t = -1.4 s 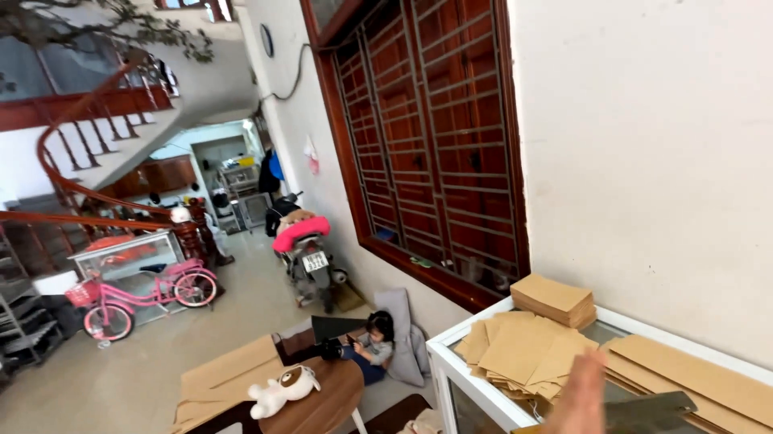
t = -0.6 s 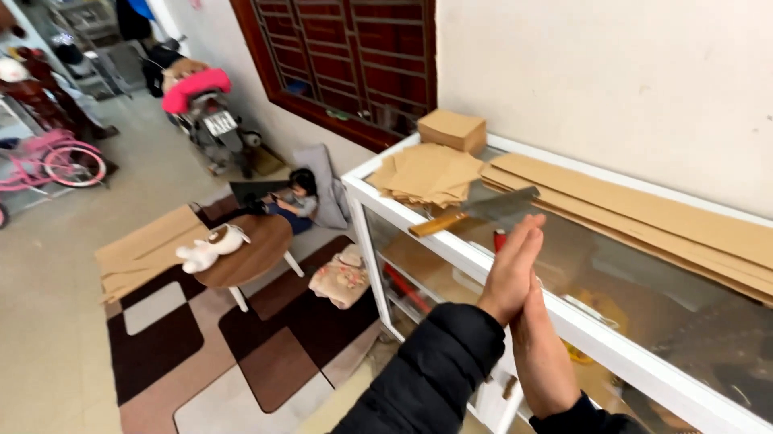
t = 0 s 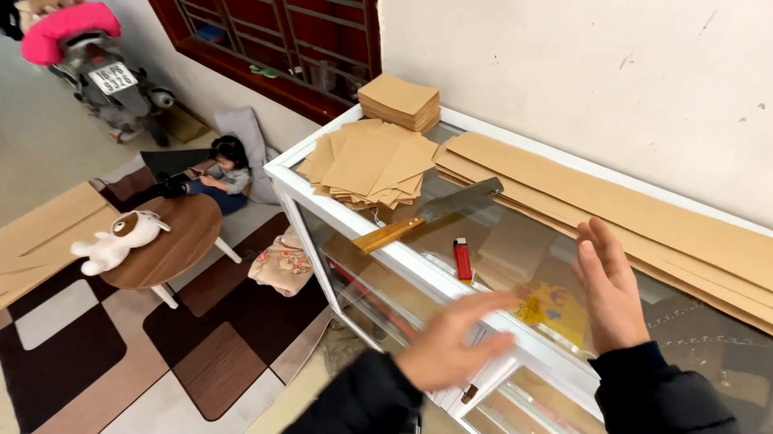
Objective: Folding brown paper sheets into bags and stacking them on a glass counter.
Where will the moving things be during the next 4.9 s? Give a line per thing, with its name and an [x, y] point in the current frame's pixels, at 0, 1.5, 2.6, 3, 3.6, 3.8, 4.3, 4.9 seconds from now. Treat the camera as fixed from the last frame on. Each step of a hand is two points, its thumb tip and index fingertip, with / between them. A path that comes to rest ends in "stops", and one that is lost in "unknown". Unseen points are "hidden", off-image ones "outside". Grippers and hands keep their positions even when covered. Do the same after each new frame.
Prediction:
wooden-handled knife: [432, 212] [601, 202] stops
red lighter: [463, 259] [463, 259] [770, 265] [770, 281] stops
brown paper sheet: hidden [366, 160] [366, 160] [366, 160] [370, 164] [371, 159] [454, 192] [514, 235]
left hand: [510, 338]/[518, 301] [554, 181]/[571, 161] [515, 261]/[527, 240] [475, 234]/[477, 212] [378, 201]/[369, 173] [364, 191]/[364, 184] [443, 181]/[443, 176] [467, 230]/[461, 235]
right hand: [584, 248]/[592, 222] [555, 276]/[547, 272] [754, 261]/outside [672, 215]/[720, 181] [517, 237]/[542, 212] [510, 234]/[523, 218] [537, 226]/[560, 201] [563, 275]/[564, 290]

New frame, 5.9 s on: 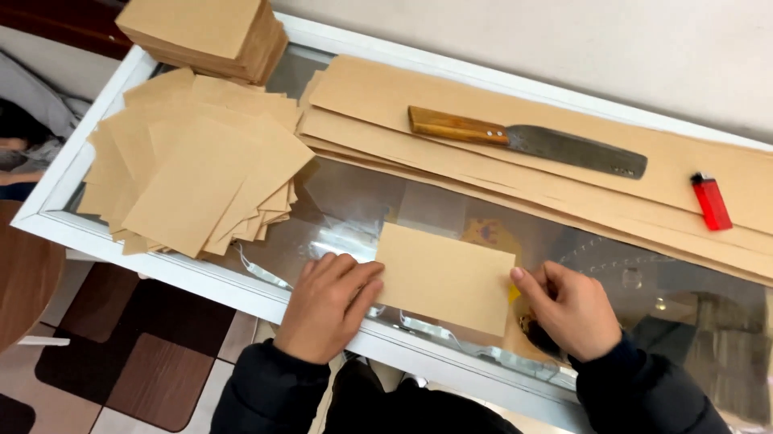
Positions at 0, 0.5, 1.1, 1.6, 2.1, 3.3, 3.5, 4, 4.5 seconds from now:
brown paper sheet: [444, 278] [360, 265] [176, 236] [176, 236] [176, 236] hidden hidden hidden hidden
brown paper sheet: [193, 183] [193, 183] [203, 177] [236, 175] [430, 249] [439, 277] [439, 276] [447, 278] [421, 279]
left hand: [375, 281]/[378, 267] [149, 213]/[117, 184] [133, 212]/[99, 170] [127, 187]/[117, 154] [353, 235]/[344, 247] [380, 261]/[368, 265] [381, 262]/[366, 266] [312, 240]/[303, 254] [200, 215]/[166, 181]
right hand: [517, 271]/[535, 301] [249, 178]/[261, 171] [220, 159]/[238, 110] [290, 152]/[298, 153] [500, 260]/[500, 278] [504, 293]/[515, 307] [503, 290]/[518, 305] [488, 257]/[504, 284] [292, 152]/[316, 126]

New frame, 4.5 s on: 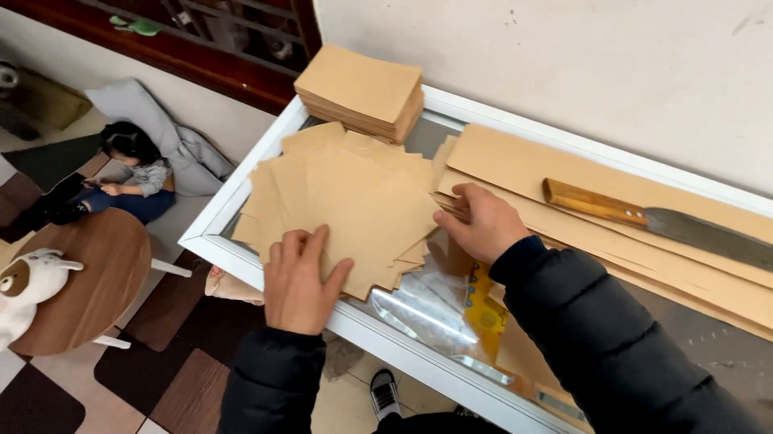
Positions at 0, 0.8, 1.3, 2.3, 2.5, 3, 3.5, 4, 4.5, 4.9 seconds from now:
brown paper sheet: [380, 227] [399, 215] [555, 276] [574, 359] [575, 358] [576, 359] [635, 338] stops
brown paper sheet: hidden hidden [346, 216] [346, 216] [346, 216] [346, 216] [346, 216] [339, 210] [422, 252] [534, 286]
left hand: [349, 264]/[323, 229] [337, 243]/[304, 219] [478, 271]/[466, 289] [514, 334]/[499, 337] [516, 333]/[501, 337] [508, 314]/[485, 328] [340, 246]/[300, 219] [306, 240]/[290, 213] [357, 245]/[357, 237] [461, 274]/[458, 282]
right hand: [438, 215]/[455, 192] [459, 207]/[461, 206] [648, 300]/[651, 323] [642, 399]/[651, 424] [641, 398]/[652, 422] [655, 377]/[675, 414] [417, 284]/[412, 266] [371, 282]/[373, 253] [470, 246]/[472, 236] [619, 305]/[618, 314]

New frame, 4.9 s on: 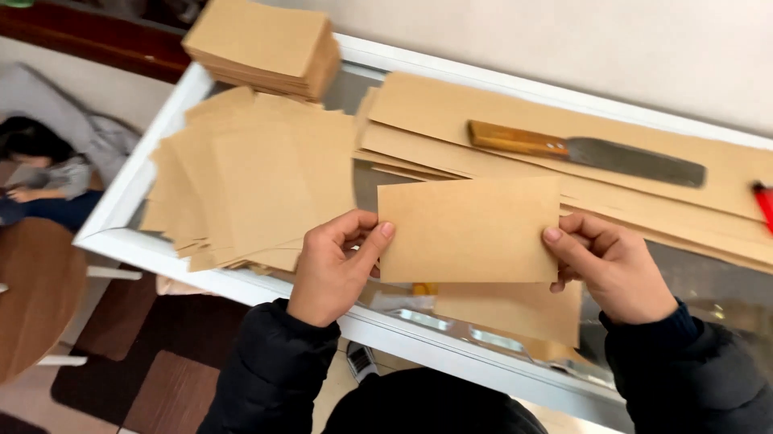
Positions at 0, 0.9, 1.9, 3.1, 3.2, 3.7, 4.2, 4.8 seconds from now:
brown paper sheet: [469, 230] [534, 291] [546, 292] [454, 271] stops
brown paper sheet: [262, 192] [262, 192] [262, 192] [253, 198] [256, 198] [258, 172] [319, 203] [517, 275]
left hand: [390, 228]/[389, 238] [455, 271]/[443, 277] [459, 274]/[441, 279] [270, 255]/[269, 241] [268, 250]/[269, 234] [260, 219]/[268, 209] [238, 222]/[265, 225] [454, 260]/[441, 269]
right hand: [549, 236]/[550, 244] [576, 311]/[586, 328] [575, 310]/[591, 332] [329, 211]/[317, 182] [327, 216]/[317, 182] [320, 224]/[309, 175] [392, 185]/[404, 153] [586, 289]/[601, 315]

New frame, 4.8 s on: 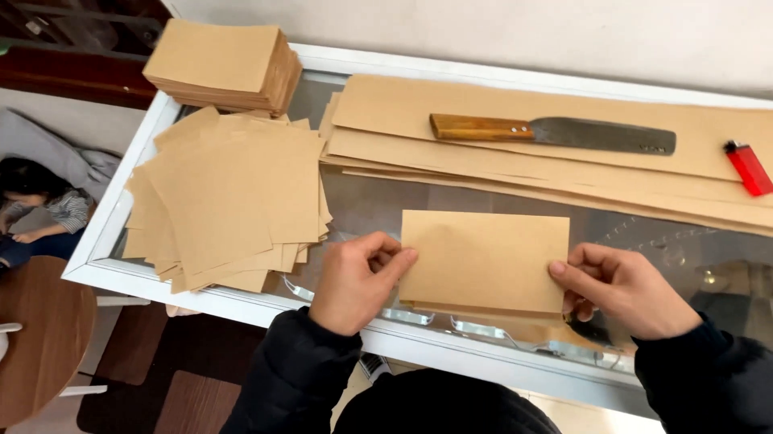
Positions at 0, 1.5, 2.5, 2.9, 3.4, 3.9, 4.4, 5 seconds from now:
brown paper sheet: [484, 262] [487, 280] [466, 295] [466, 295] [466, 295] [466, 295] hidden hidden
brown paper sheet: [217, 205] [217, 205] [200, 204] [222, 211] [377, 188] [489, 262] [487, 278] [483, 280]
left hand: [414, 254]/[404, 264] [393, 255]/[378, 272] [254, 261]/[239, 234] [153, 237]/[175, 246] [298, 226]/[302, 229] [419, 257]/[411, 264] [424, 272]/[414, 279] [425, 276]/[412, 281]
right hand: [551, 267]/[569, 292] [552, 264]/[578, 290] [297, 236]/[278, 210] [294, 187]/[303, 135] [442, 175]/[442, 173] [559, 271]/[565, 286] [555, 288]/[568, 303] [547, 290]/[568, 302]

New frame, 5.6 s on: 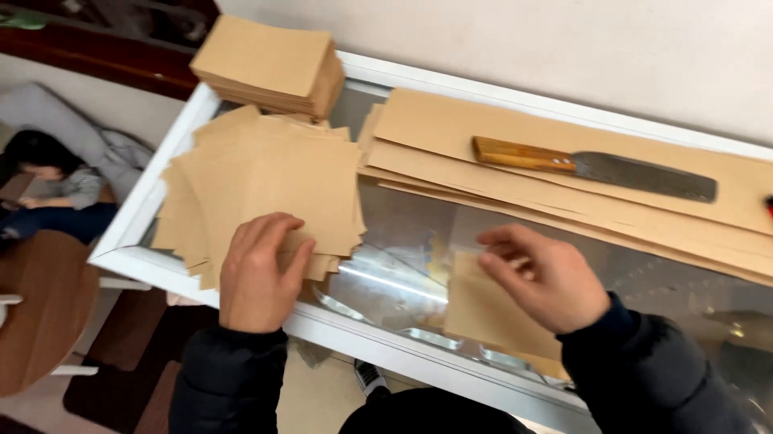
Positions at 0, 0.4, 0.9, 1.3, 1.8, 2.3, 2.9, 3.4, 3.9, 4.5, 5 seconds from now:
brown paper sheet: [312, 193] [312, 193] [290, 182] [300, 198] [318, 214] [378, 200] [460, 233] [527, 298] [524, 305] [521, 304] [499, 305]
brown paper sheet: hidden hidden hidden hidden [279, 165] [277, 177] [290, 210] stops
left hand: [317, 247]/[306, 228] [306, 265]/[302, 220] [261, 230]/[273, 218] [244, 219]/[253, 218] [255, 207]/[257, 211] [249, 213]/[251, 211] [391, 249]/[379, 239] [462, 290]/[447, 300] [462, 297]/[445, 305] [463, 298]/[441, 307] [309, 243]/[292, 232]
right hand: [482, 257]/[484, 238] [334, 240]/[326, 204] [332, 220]/[335, 152] [342, 181]/[352, 142] [432, 170]/[433, 158] [441, 185]/[451, 190] [531, 231]/[533, 235] [591, 306]/[604, 327] [583, 316]/[593, 331] [577, 314]/[599, 334] [482, 250]/[479, 239]

